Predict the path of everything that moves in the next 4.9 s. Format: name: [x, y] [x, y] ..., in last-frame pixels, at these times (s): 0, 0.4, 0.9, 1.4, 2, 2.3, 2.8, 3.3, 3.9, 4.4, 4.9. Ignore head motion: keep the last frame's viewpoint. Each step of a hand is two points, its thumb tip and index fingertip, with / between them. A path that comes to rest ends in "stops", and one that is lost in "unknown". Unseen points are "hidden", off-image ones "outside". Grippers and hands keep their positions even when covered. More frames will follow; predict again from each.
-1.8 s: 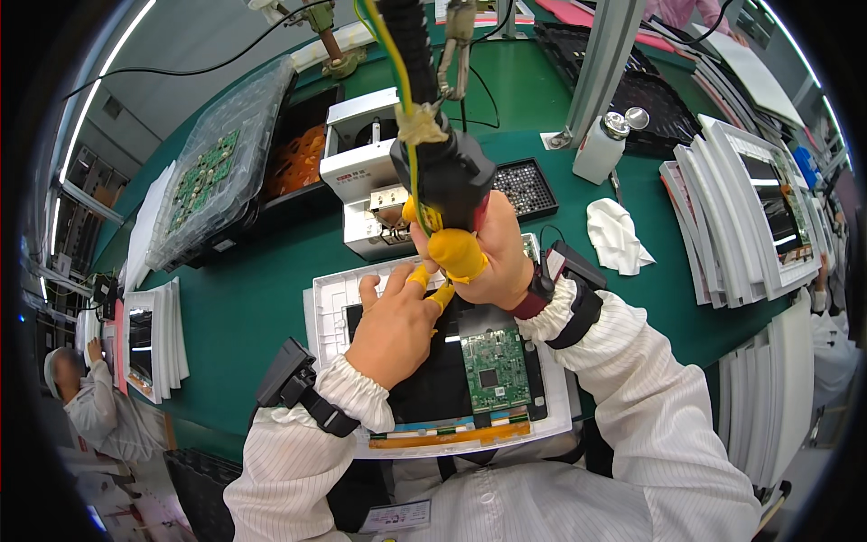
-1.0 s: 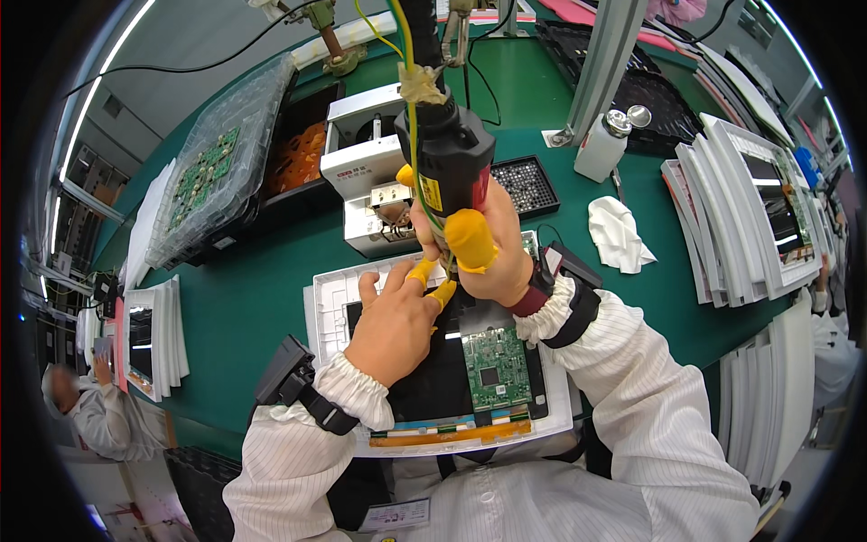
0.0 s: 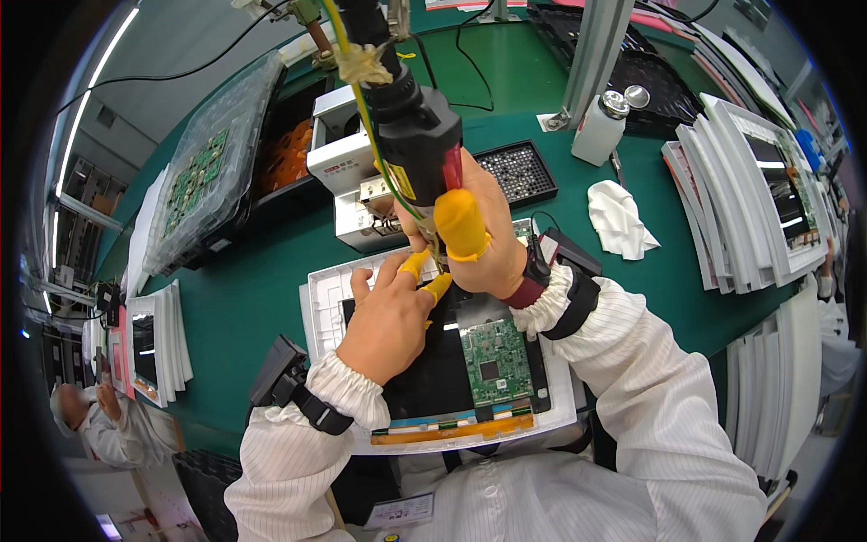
black and red electric screwdriver: [423, 156] [446, 166] [428, 155] [432, 160] [435, 162] [429, 172] [569, 52] [510, 45] [423, 132] [420, 137] [417, 153]
right hand: [414, 209]/[404, 178] [403, 210]/[401, 193] [408, 208]/[406, 178] [411, 204]/[402, 184] [405, 207]/[400, 181] [398, 219]/[403, 205] [553, 96]/[483, 72] [436, 127]/[464, 64] [406, 193]/[400, 163] [405, 203]/[395, 165] [418, 201]/[400, 171]

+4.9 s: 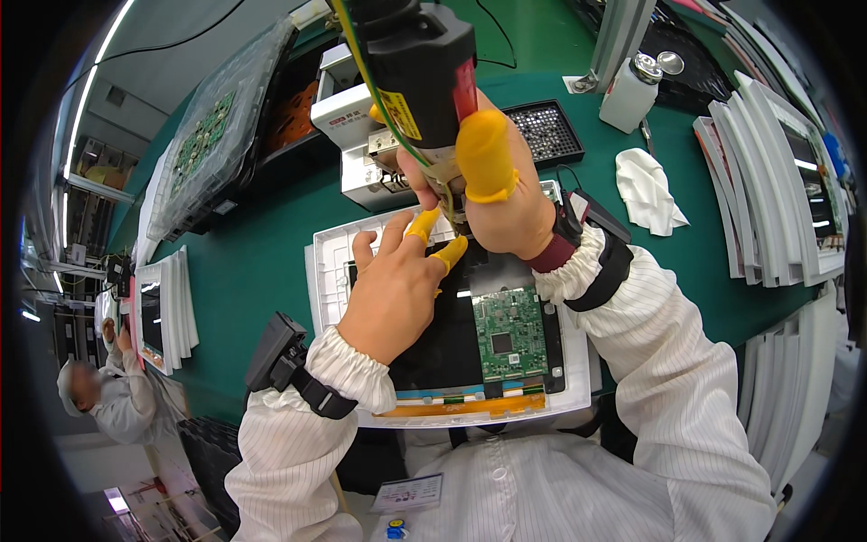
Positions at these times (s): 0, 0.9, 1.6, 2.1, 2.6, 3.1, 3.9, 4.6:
black and red electric screwdriver: [427, 95] [517, 11] outside outside [709, 30] outside [346, 31] [597, 19]
left hand: [425, 283]/[432, 271] [418, 285]/[426, 271] [431, 273]/[438, 259] [436, 271]/[440, 259] [426, 300]/[438, 263] [278, 282]/[281, 260] [290, 289]/[289, 271] [279, 293]/[280, 272]
right hand: [426, 146]/[408, 116] [483, 73]/[459, 58] outside outside [679, 47]/[610, 19] outside [291, 79]/[300, 73] [570, 78]/[449, 87]

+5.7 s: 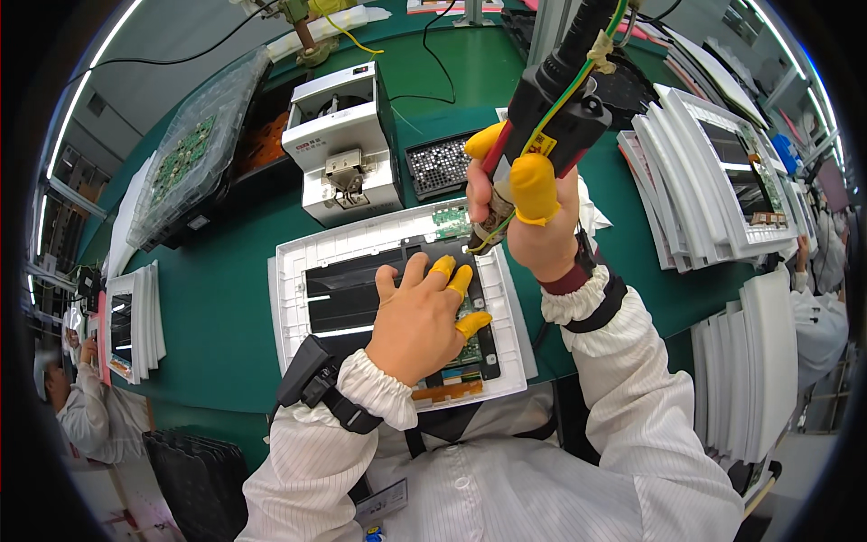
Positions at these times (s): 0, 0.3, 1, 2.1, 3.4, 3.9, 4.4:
black and red electric screwdriver: [547, 135] [533, 143] [522, 157] [497, 147] [460, 26] [323, 64] [306, 57]
left hand: [470, 321]/[450, 300] [469, 320]/[451, 297] [466, 320]/[451, 301] [459, 323]/[446, 303] [477, 313]/[467, 285] [466, 327]/[462, 304] [467, 326]/[458, 307]
right hand: [513, 160]/[478, 141] [501, 169]/[469, 149] [471, 191]/[461, 168] [477, 175]/[454, 154] [400, 60]/[380, 52] [281, 107]/[289, 92] [276, 97]/[279, 108]

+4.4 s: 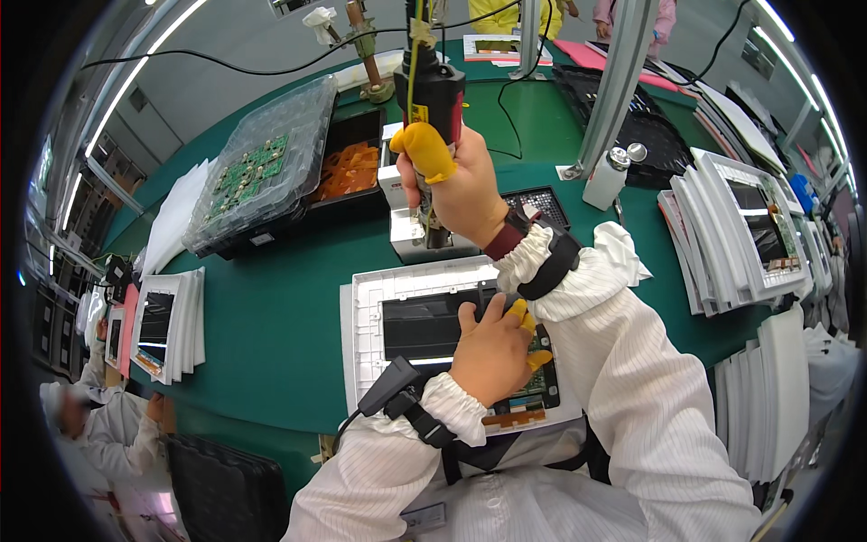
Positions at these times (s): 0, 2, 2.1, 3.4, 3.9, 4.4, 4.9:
black and red electric screwdriver: [433, 106] [643, 308] [643, 309] [622, 307] [581, 320] [626, 301] [633, 316]
left hand: [528, 361]/[520, 344] [526, 406]/[537, 385] [526, 406]/[538, 384] [524, 406]/[528, 392] [510, 405]/[515, 392] [524, 402]/[533, 387] [514, 409]/[517, 398]
right hand: [406, 138]/[398, 146] [634, 337]/[578, 308] [621, 339]/[579, 312] [577, 356]/[572, 302] [575, 360]/[577, 316] [600, 340]/[584, 298] [646, 353]/[575, 299]

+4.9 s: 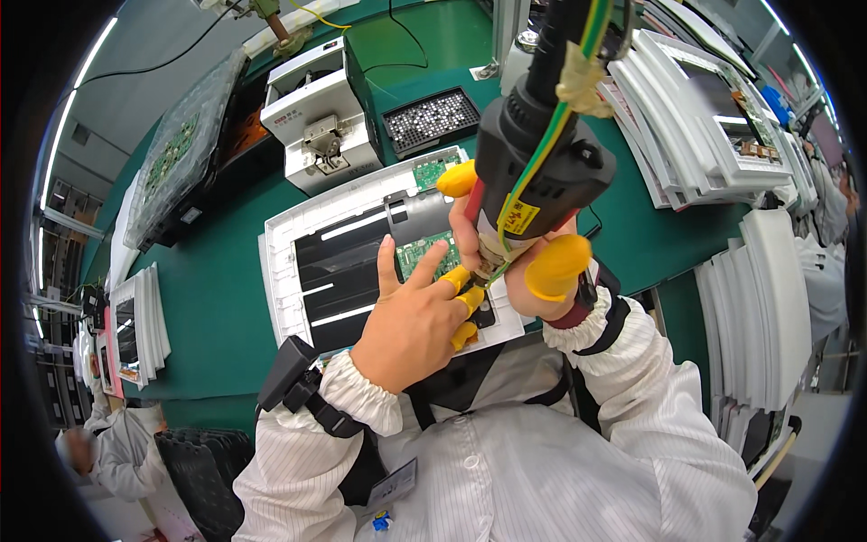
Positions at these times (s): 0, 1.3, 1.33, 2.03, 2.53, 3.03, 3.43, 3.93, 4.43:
black and red electric screwdriver: [531, 187] [512, 197] [513, 197] [457, 147] [539, 192] [520, 193] [518, 194] [547, 211] [493, 181]
right hand: [553, 231]/[456, 182] [464, 248]/[451, 186] [461, 252]/[452, 186] [468, 181]/[436, 162] [482, 238]/[458, 177] [471, 247]/[450, 180] [460, 260]/[444, 187] [495, 252]/[469, 188] [461, 243]/[453, 182]

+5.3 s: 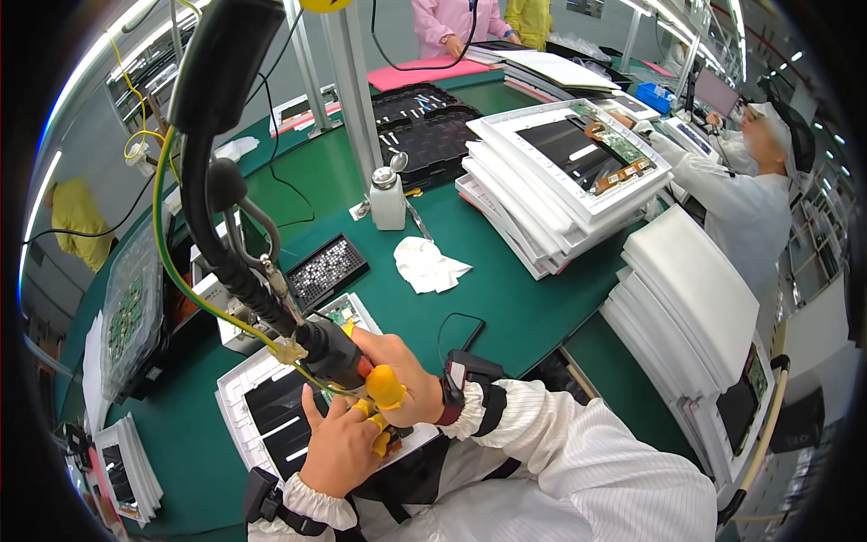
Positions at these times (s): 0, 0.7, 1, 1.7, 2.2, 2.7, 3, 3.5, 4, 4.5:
black and red electric screwdriver: [339, 360] [389, 343] [391, 343] [409, 272] [347, 302] [335, 228] [209, 211] [190, 248] [182, 238] [229, 253]
left hand: [382, 444]/[373, 437] [385, 439]/[381, 435] [383, 446]/[378, 439] [389, 439]/[384, 425] [382, 434]/[375, 432] [413, 451]/[408, 441] [406, 481]/[399, 461] unknown
right hand: [344, 395]/[330, 354] [360, 406]/[345, 335] [363, 393]/[346, 353] [404, 318]/[362, 283] [356, 332]/[342, 314] [314, 283]/[298, 251] [194, 241]/[186, 232] [175, 287]/[179, 265] [169, 272]/[181, 270] [231, 288]/[223, 295]

